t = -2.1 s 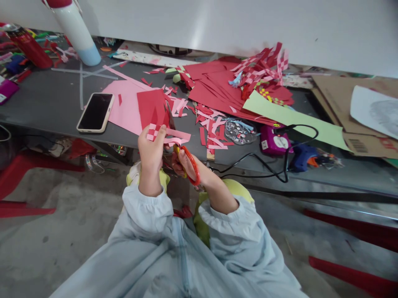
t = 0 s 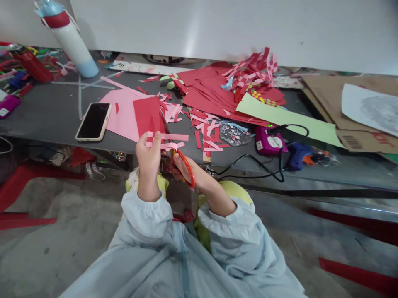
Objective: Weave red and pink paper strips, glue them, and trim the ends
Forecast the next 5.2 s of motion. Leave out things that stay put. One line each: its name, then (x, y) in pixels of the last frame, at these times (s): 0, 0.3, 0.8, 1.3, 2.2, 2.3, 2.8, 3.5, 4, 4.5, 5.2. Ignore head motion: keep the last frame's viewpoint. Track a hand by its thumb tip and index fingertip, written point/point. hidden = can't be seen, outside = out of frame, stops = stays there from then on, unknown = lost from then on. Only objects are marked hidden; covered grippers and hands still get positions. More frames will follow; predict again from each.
scissors with red and yellow handles: (173, 151) (174, 151) (173, 151) (174, 150) (173, 152) (173, 152) (173, 151) (173, 151) (175, 155) (171, 155) (188, 140)
woven red and pink paper piece: (156, 139) (157, 139) (156, 139) (155, 139) (154, 139) (155, 139) (155, 139) (154, 139) (150, 140) (145, 139) (150, 140)
left hand: (160, 129)/(158, 141) (161, 129)/(158, 141) (160, 128)/(157, 142) (160, 128)/(156, 141) (159, 129)/(156, 140) (159, 129)/(156, 141) (160, 129)/(156, 141) (159, 129)/(157, 141) (157, 129)/(153, 134) (151, 127)/(149, 130) (158, 128)/(155, 134)
right hand: (172, 153)/(173, 166) (172, 153)/(174, 165) (172, 153)/(173, 165) (174, 153)/(173, 165) (172, 157)/(175, 167) (172, 156)/(175, 167) (173, 155)/(176, 166) (172, 155)/(175, 165) (173, 159)/(177, 170) (172, 164)/(175, 174) (184, 145)/(179, 159)

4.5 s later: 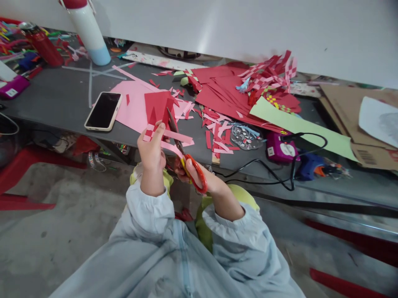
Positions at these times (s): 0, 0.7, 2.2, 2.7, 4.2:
scissors with red and yellow handles: (182, 151) (201, 137) (249, 124) (233, 123) (246, 123)
woven red and pink paper piece: (157, 132) (161, 133) (189, 141) (185, 139) (184, 139)
left hand: (165, 120)/(161, 123) (172, 122)/(167, 128) (203, 145)/(193, 147) (202, 140)/(191, 144) (197, 138)/(189, 141)
right hand: (183, 160)/(184, 171) (198, 142)/(188, 156) (215, 129)/(227, 134) (201, 136)/(212, 139) (217, 128)/(224, 134)

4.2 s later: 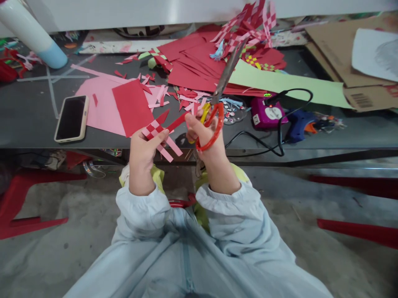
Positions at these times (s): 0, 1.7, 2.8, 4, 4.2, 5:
scissors with red and yellow handles: (215, 100) hidden (164, 140) (157, 145) (156, 146) (165, 136)
woven red and pink paper piece: (156, 132) (129, 133) (134, 133) (123, 134) (119, 134) (113, 136)
left hand: (170, 129)/(164, 133) (137, 121)/(134, 134) (141, 120)/(141, 130) (131, 122)/(131, 132) (128, 122)/(128, 131) (119, 123)/(119, 129)

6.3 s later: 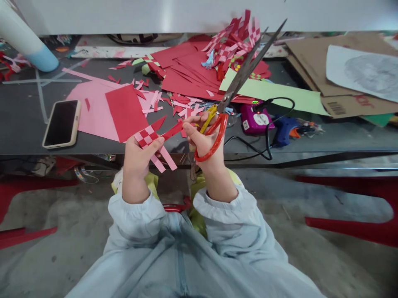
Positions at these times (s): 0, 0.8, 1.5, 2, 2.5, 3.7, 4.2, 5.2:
scissors with red and yellow handles: (223, 104) (216, 103) (207, 104) (190, 112) (181, 119) (146, 160) stops
woven red and pink paper piece: (150, 138) (153, 138) (156, 145) (159, 158) (149, 157) (122, 161) (127, 161) (128, 160)
left hand: (166, 137)/(157, 143) (168, 137)/(158, 144) (160, 134)/(158, 143) (168, 158)/(164, 152) (155, 145)/(148, 146) (122, 143)/(119, 146) (128, 143)/(125, 145) (129, 142)/(125, 146)
right hand: (183, 122)/(202, 122) (178, 124)/(196, 123) (173, 129)/(191, 123) (167, 142)/(182, 132) (171, 136)/(176, 141) (152, 179)/(152, 179) (152, 174)/(150, 178) (152, 171)/(151, 177)

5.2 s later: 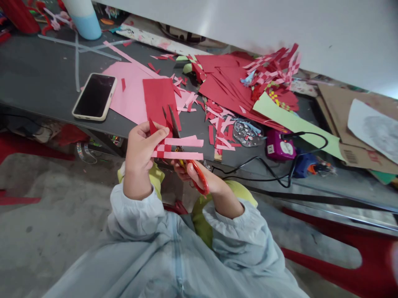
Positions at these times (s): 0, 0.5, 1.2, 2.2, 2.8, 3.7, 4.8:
scissors with red and yellow handles: (179, 151) (179, 152) (178, 152) (178, 151) (179, 150) (213, 139) (241, 123)
woven red and pink paper piece: (162, 148) (162, 148) (162, 148) (161, 148) (162, 148) (171, 143) (187, 135)
left hand: (170, 130)/(163, 133) (170, 131)/(165, 132) (168, 131)/(164, 134) (169, 132)/(164, 134) (170, 131)/(165, 132) (181, 128)/(174, 129) (179, 112)/(178, 130)
right hand: (185, 165)/(173, 170) (183, 164)/(173, 170) (183, 163)/(182, 175) (181, 165)/(184, 181) (181, 164)/(184, 183) (223, 132)/(200, 152) (210, 139)/(220, 137)

